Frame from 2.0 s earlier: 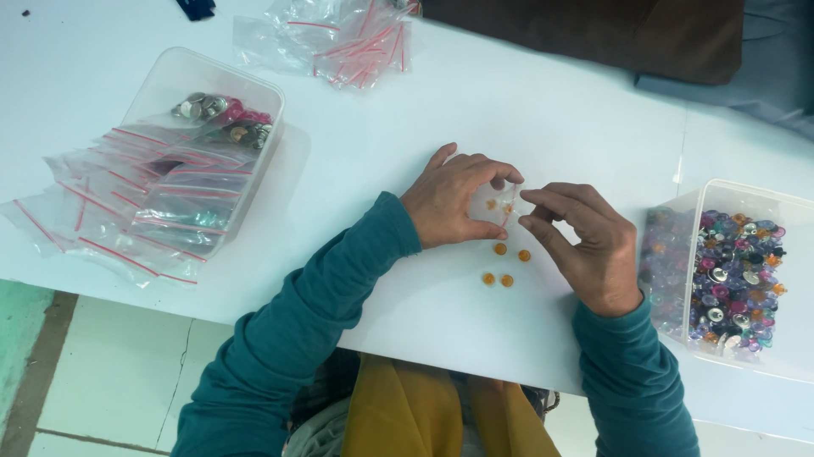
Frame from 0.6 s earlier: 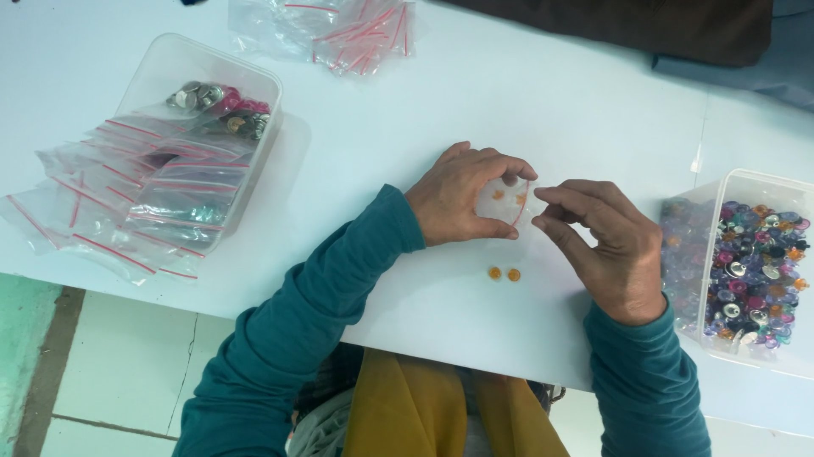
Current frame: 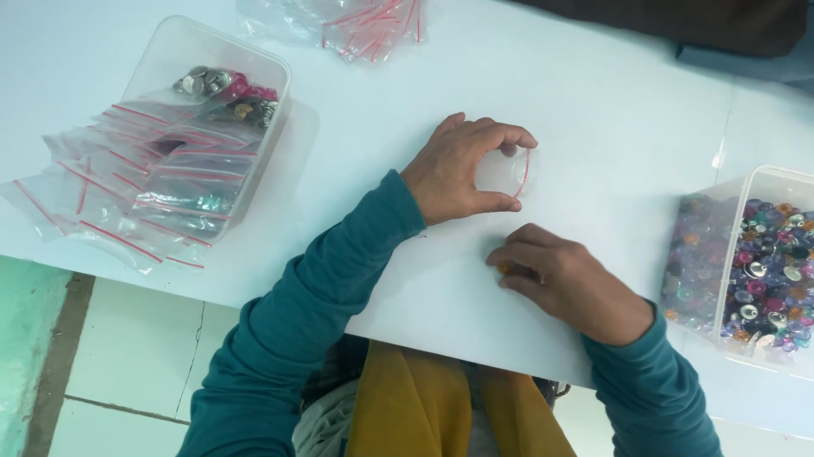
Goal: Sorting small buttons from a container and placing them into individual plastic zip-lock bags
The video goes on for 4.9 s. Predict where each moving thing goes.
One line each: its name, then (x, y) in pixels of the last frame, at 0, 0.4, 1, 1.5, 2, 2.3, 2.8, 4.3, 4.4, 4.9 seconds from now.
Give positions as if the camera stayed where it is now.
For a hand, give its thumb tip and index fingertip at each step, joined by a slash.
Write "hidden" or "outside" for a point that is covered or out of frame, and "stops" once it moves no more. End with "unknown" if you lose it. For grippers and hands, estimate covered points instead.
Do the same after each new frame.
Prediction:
small zip-lock bag with red seal: (509, 174) (516, 189) (542, 205) (563, 196) (572, 181) (568, 178) (571, 179) (576, 168) (569, 172) (569, 172)
orange button: (504, 267) (555, 238) hidden hidden hidden hidden hidden hidden hidden hidden
left hand: (520, 210)/(530, 150) (526, 227)/(541, 164) (538, 240)/(571, 183) (545, 225)/(579, 168) (537, 177)/(558, 142) (535, 186)/(552, 143) (535, 196)/(547, 147) (539, 215)/(526, 202) (540, 220)/(526, 203) (539, 188)/(530, 186)
right hand: (504, 279)/(492, 265) (543, 247)/(537, 231) (574, 207)/(594, 162) (540, 216)/(551, 199) (556, 197)/(569, 172) (557, 190)/(555, 182) (556, 188)/(558, 180) (552, 192)/(551, 191) stops

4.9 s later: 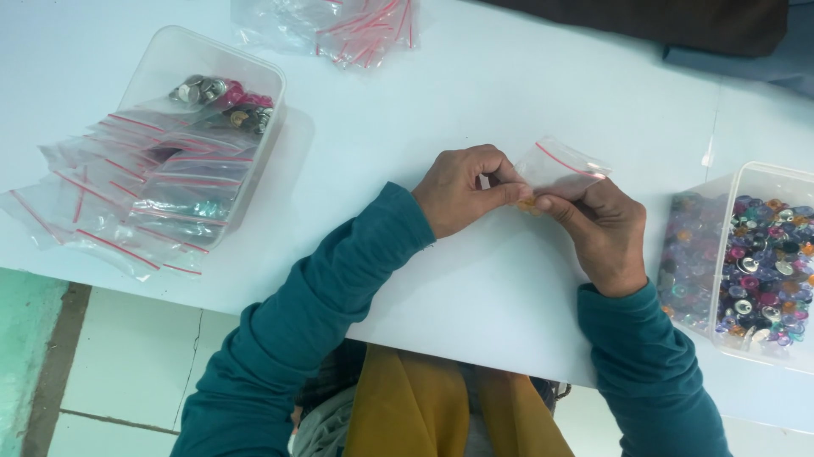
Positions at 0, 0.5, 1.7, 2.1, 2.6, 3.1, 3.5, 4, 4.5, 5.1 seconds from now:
left hand: (526, 191)/(517, 190) (530, 198)/(519, 196) (539, 216)/(527, 210) (540, 225)/(526, 217) (537, 195)/(527, 192) (533, 183)/(530, 170) (540, 200)/(535, 192) (545, 210)/(534, 204) (545, 202)/(531, 198) (539, 193)/(527, 191)
right hand: (534, 198)/(537, 199) (532, 198)/(534, 196) (536, 198)/(544, 190) (536, 199)/(544, 191) (542, 193)/(550, 188) (554, 188)/(558, 186) (548, 190)/(556, 190) (569, 185)/(577, 185) (566, 188)/(574, 186) (513, 211)/(518, 204)

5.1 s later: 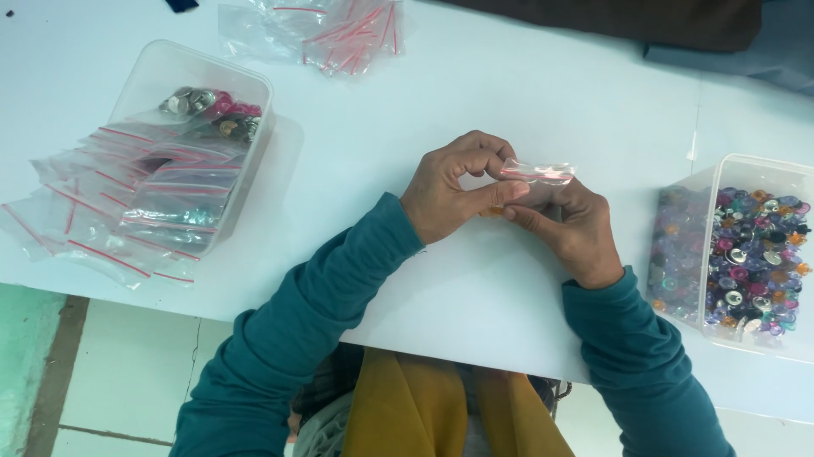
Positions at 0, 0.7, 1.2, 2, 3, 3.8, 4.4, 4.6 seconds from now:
small zip-lock bag with red seal: (529, 184) (534, 189) (529, 192) (513, 195) (539, 205) (517, 186) (475, 94) (351, 84)
left hand: (522, 193)/(510, 191) (523, 197)/(513, 193) (526, 201)/(527, 179) (524, 205)/(524, 196) (524, 197)/(524, 195) (504, 172)/(504, 168) (417, 84)/(431, 93) (407, 83)/(398, 101)
right hand: (499, 212)/(503, 204) (534, 195)/(545, 195) (538, 196)/(547, 196) (538, 198)/(541, 194) (483, 220)/(499, 197) (487, 208)/(496, 201) (459, 118)/(462, 130) (320, 107)/(320, 101)

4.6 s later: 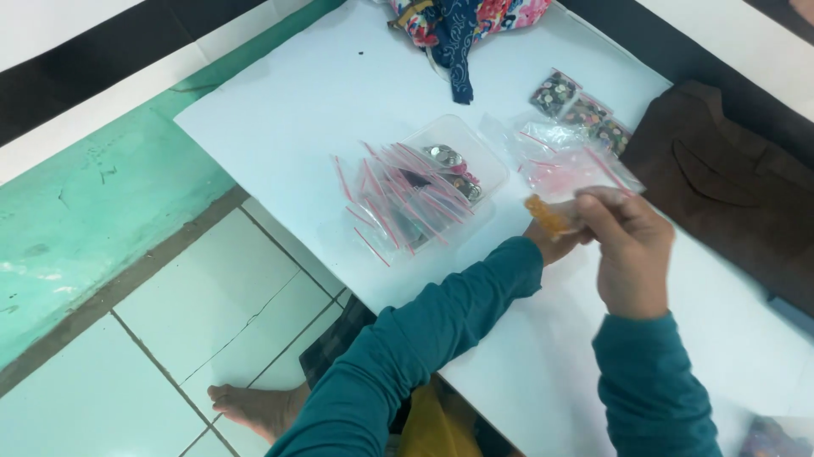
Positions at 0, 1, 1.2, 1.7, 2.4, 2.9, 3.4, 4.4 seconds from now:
small zip-lock bag with red seal: (579, 194) (472, 165) stops
left hand: (598, 212)/(584, 219) (713, 324)/(699, 321) outside outside/(781, 456) outside outside outside outside
right hand: (583, 200)/(580, 196) (751, 400)/(755, 370) outside outside outside outside outside outside

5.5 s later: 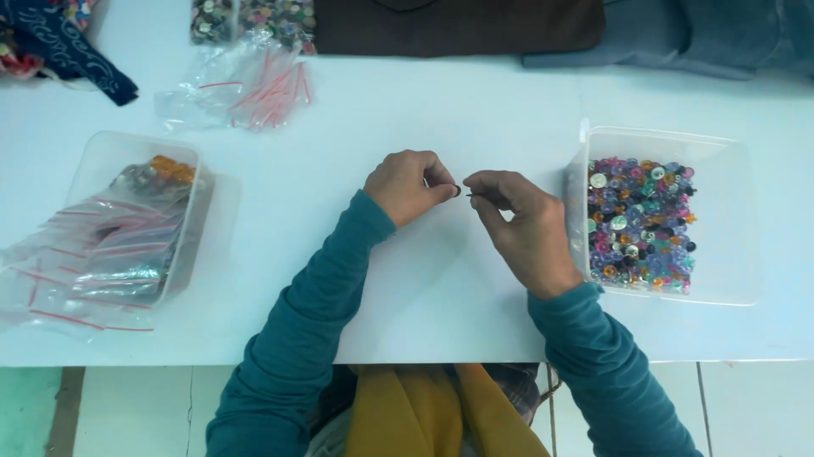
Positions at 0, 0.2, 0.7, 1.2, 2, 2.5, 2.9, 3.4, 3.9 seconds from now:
dark round button: (457, 190) (437, 184) (432, 177) (426, 169) stops
dark round button: (472, 194) (449, 185) (441, 181) stops
left hand: (453, 192)/(448, 187) (439, 182)/(430, 181) (430, 167)/(429, 157) (623, 220)/(631, 217) (628, 191)/(619, 188) (602, 217)/(597, 218) (604, 220)/(596, 216) (628, 215)/(623, 215) (435, 205)/(435, 202)
right hand: (475, 202)/(468, 181) (455, 192)/(445, 163) (470, 202)/(451, 186) (678, 212)/(660, 194) (647, 219)/(640, 204) (627, 238)/(621, 218) (626, 224)/(633, 213) (669, 206)/(648, 204) (487, 232)/(483, 224)

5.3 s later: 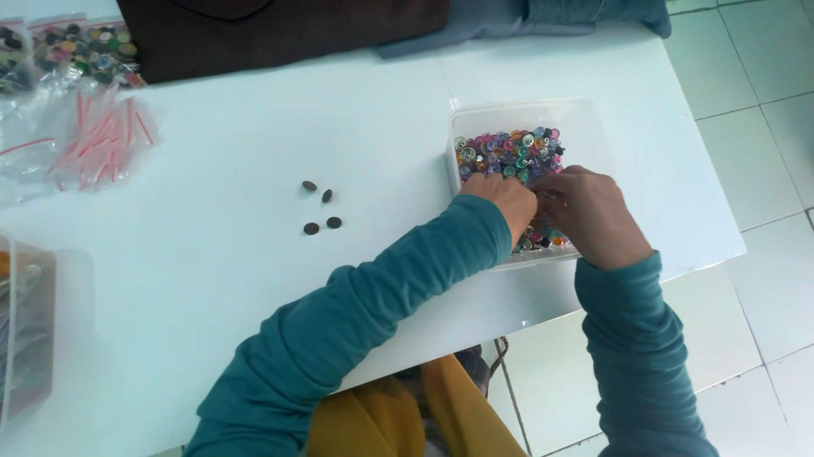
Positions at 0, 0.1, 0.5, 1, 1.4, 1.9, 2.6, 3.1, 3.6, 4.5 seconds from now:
dark round button: hidden hidden hidden (534, 176) (539, 166) (548, 157) (545, 163) (548, 161) (545, 161) (425, 248)
left hand: (511, 217)/(507, 221) (511, 208)/(507, 211) (514, 207)/(502, 208) (511, 192)/(505, 201) (520, 207)/(517, 216) (527, 193)/(513, 190) (501, 185)/(530, 171) (485, 180)/(499, 188) (488, 191)/(496, 198) (351, 252)/(342, 257)
right hand: (544, 201)/(539, 185) (539, 200)/(533, 183) (536, 208)/(530, 193) (543, 180)/(539, 170) (548, 169)/(544, 158) (565, 168)/(549, 149) (569, 178)/(544, 155) (572, 175)/(546, 153) (572, 178)/(542, 153) (434, 251)/(427, 235)

